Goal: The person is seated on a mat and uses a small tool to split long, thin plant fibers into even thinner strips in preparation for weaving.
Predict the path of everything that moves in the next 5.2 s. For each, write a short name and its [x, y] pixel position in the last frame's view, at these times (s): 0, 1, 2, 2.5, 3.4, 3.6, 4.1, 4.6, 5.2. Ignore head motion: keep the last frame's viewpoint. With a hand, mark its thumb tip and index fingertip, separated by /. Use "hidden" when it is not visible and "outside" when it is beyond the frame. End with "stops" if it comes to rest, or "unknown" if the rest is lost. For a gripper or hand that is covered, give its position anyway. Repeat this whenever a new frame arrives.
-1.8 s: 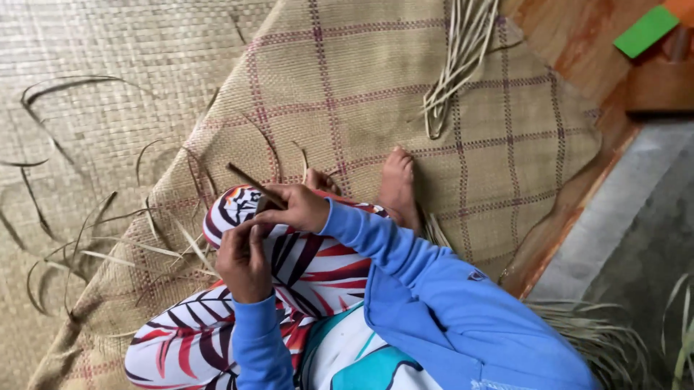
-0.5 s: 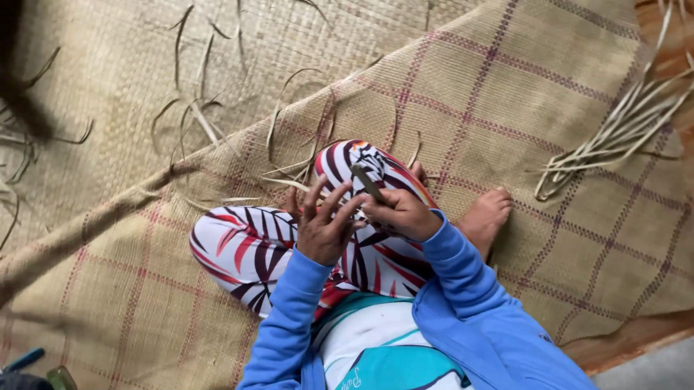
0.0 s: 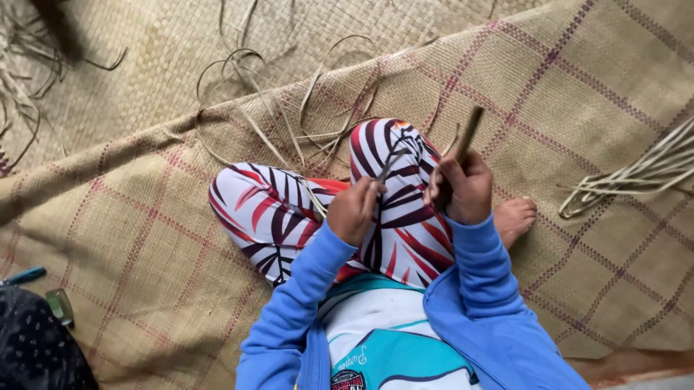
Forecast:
flat bamboo scraping stick: [464, 143] [388, 172] [401, 150] [406, 139] [352, 140] [354, 138] [350, 149] [362, 129] [352, 149]
long pale plant fiber strip: [383, 175] [327, 213] [390, 172] [381, 154] [324, 138] [322, 118] [308, 103] [312, 117] [309, 114]
left hand: [376, 187]/[380, 190] [388, 207]/[381, 216] [374, 196]/[385, 209] [373, 193]/[368, 188] [342, 130]/[347, 133] [345, 117]/[350, 121] [337, 107]/[344, 112] [332, 117]/[336, 118] [337, 117]/[343, 120]
right hand: [445, 158]/[447, 165] [373, 171]/[394, 188] [425, 150]/[412, 152] [404, 152]/[397, 186] [353, 145]/[356, 179] [355, 146]/[357, 177] [346, 153]/[355, 173] [342, 151]/[352, 160] [352, 152]/[354, 179]

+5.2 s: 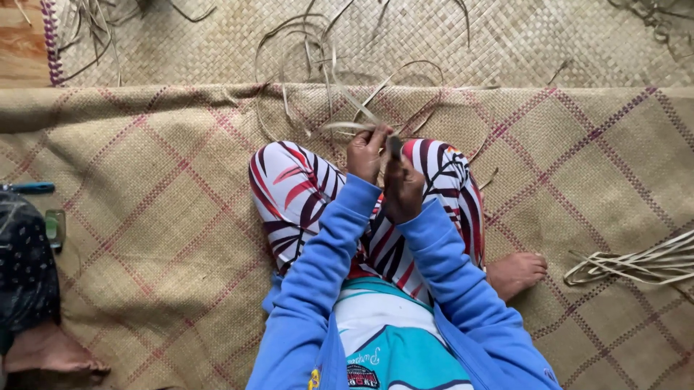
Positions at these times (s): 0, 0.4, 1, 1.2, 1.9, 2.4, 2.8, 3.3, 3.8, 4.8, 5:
flat bamboo scraping stick: [395, 155] [401, 138] [393, 155] [374, 155] [369, 184] [394, 157] [401, 149] [373, 174] [405, 166] [408, 158] [393, 153]
long pale plant fiber strip: [363, 110] [366, 113] [364, 120] [362, 124] [363, 123] [356, 129] [354, 133] [365, 142] [355, 148] [348, 144] [347, 146]
left hand: [385, 122]/[388, 127] [394, 133]/[396, 138] [377, 140]/[371, 149] [380, 155]/[374, 164] [373, 136]/[371, 155] [367, 143]/[363, 160] [377, 146]/[379, 154] [378, 149]/[381, 155] [347, 133]/[354, 139] [372, 144]/[384, 143] [370, 141]/[378, 141]
right hand: [396, 158]/[386, 184] [392, 145]/[384, 171] [357, 169]/[377, 167] [356, 175]/[370, 170] [365, 195]/[366, 202] [355, 184]/[390, 171] [377, 168]/[395, 166] [374, 178]/[385, 198] [381, 176]/[390, 190] [411, 165]/[392, 194] [375, 168]/[383, 187]

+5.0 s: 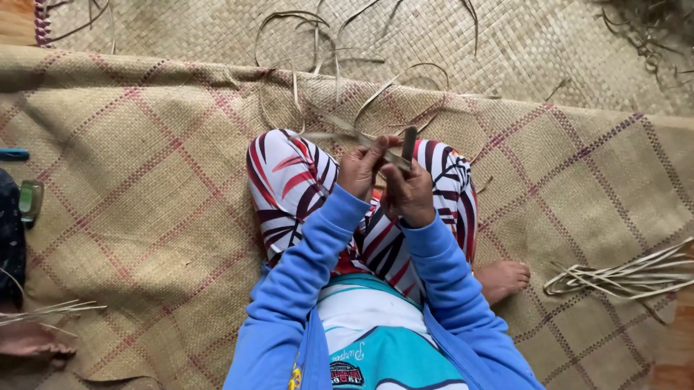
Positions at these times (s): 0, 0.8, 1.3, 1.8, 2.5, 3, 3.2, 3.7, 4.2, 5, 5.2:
flat bamboo scraping stick: [408, 149] [448, 161] [403, 163] [392, 165] [377, 168] [374, 171] [378, 172] [373, 222] [394, 160] [395, 159] [389, 156]
long pale plant fiber strip: [363, 139] [394, 158] [387, 132] [359, 110] [341, 114] [347, 100] [347, 96] [334, 94] [321, 85] [364, 103] [369, 104]
left hand: [387, 136]/[393, 138] [416, 184]/[420, 173] [395, 139]/[400, 146] [366, 121]/[373, 128] [352, 123]/[363, 130] [360, 118]/[370, 123] [360, 116]/[371, 122] [348, 100]/[357, 104] [342, 96]/[359, 94] [369, 121]/[383, 151] [377, 124]/[388, 155]
right hand: [389, 163]/[394, 183] [450, 167]/[418, 196] [398, 169]/[386, 193] [358, 191]/[364, 215] [346, 194]/[371, 180] [368, 177]/[366, 179] [371, 178]/[371, 184] [383, 207]/[375, 214] [400, 167]/[381, 188] [384, 163]/[383, 172] [381, 163]/[377, 174]

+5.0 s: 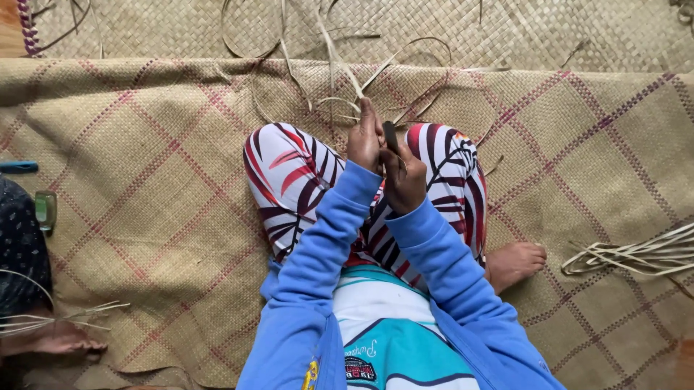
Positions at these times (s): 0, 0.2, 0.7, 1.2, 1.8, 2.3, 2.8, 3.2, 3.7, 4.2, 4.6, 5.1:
flat bamboo scraping stick: [391, 142] [384, 139] [330, 211] [374, 152] [409, 144] [386, 140] [377, 144] [380, 156] [391, 139] [399, 144] [406, 172] [485, 146]
long pale plant fiber strip: [354, 82] [360, 82] [316, 87] [357, 91] [353, 99] [369, 128] [343, 110] [337, 108] [358, 122] [354, 126] [316, 117] [344, 127]
left hand: [362, 101]/[380, 131] [372, 102]/[386, 134] [325, 96]/[343, 111] [369, 110]/[380, 144] [367, 114]/[366, 144] [362, 102]/[390, 124] [371, 109]/[384, 131] [352, 102]/[370, 140] [379, 120]/[383, 134] [385, 134]/[385, 145] [339, 113]/[342, 125] [388, 135]/[384, 145]
right hand: [380, 148]/[379, 157] [375, 149]/[374, 159] [342, 208]/[346, 206] [364, 162]/[367, 172] [385, 156]/[407, 165] [382, 146]/[384, 172] [369, 151]/[372, 169] [380, 162]/[373, 178] [380, 155]/[375, 162] [376, 149]/[379, 162] [414, 183]/[405, 174] [483, 144]/[484, 142]

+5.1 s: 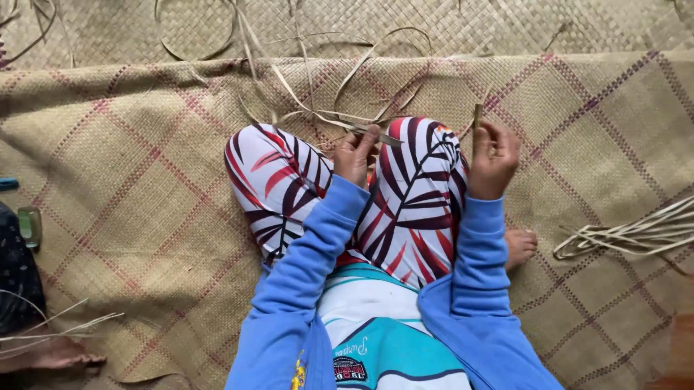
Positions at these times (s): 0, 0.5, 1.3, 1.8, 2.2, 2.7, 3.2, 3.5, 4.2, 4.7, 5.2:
flat bamboo scraping stick: [476, 132] [488, 141] stops
long pale plant fiber strip: [331, 121] [373, 126] [367, 126] [386, 136] [362, 132] [356, 146] [355, 147] [356, 148] [356, 142] stops
left hand: [376, 127]/[373, 137] [416, 164]/[412, 168] [436, 167]/[438, 160] [434, 166]/[443, 159] [415, 179]/[416, 172] stops
right hand: [474, 130]/[475, 128] [437, 152]/[437, 151] [447, 165]/[449, 157] [441, 169]/[440, 170] [430, 182]/[426, 181] [422, 183]/[420, 180] stops

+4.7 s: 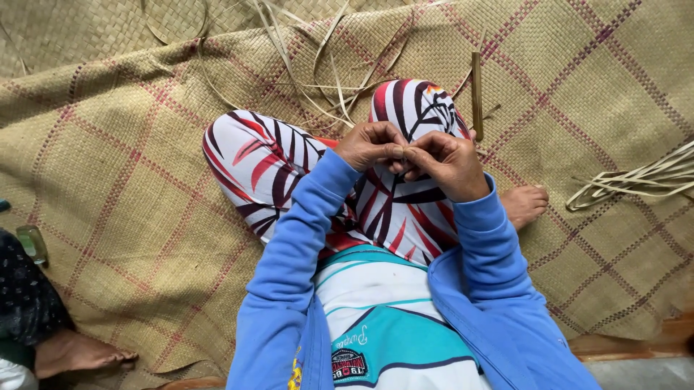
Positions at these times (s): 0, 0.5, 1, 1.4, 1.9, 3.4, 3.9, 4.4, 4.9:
long pale plant fiber strip: [331, 115] [330, 116] [331, 115] [331, 115] [330, 114] [331, 115] [332, 115] [335, 118] [346, 117]

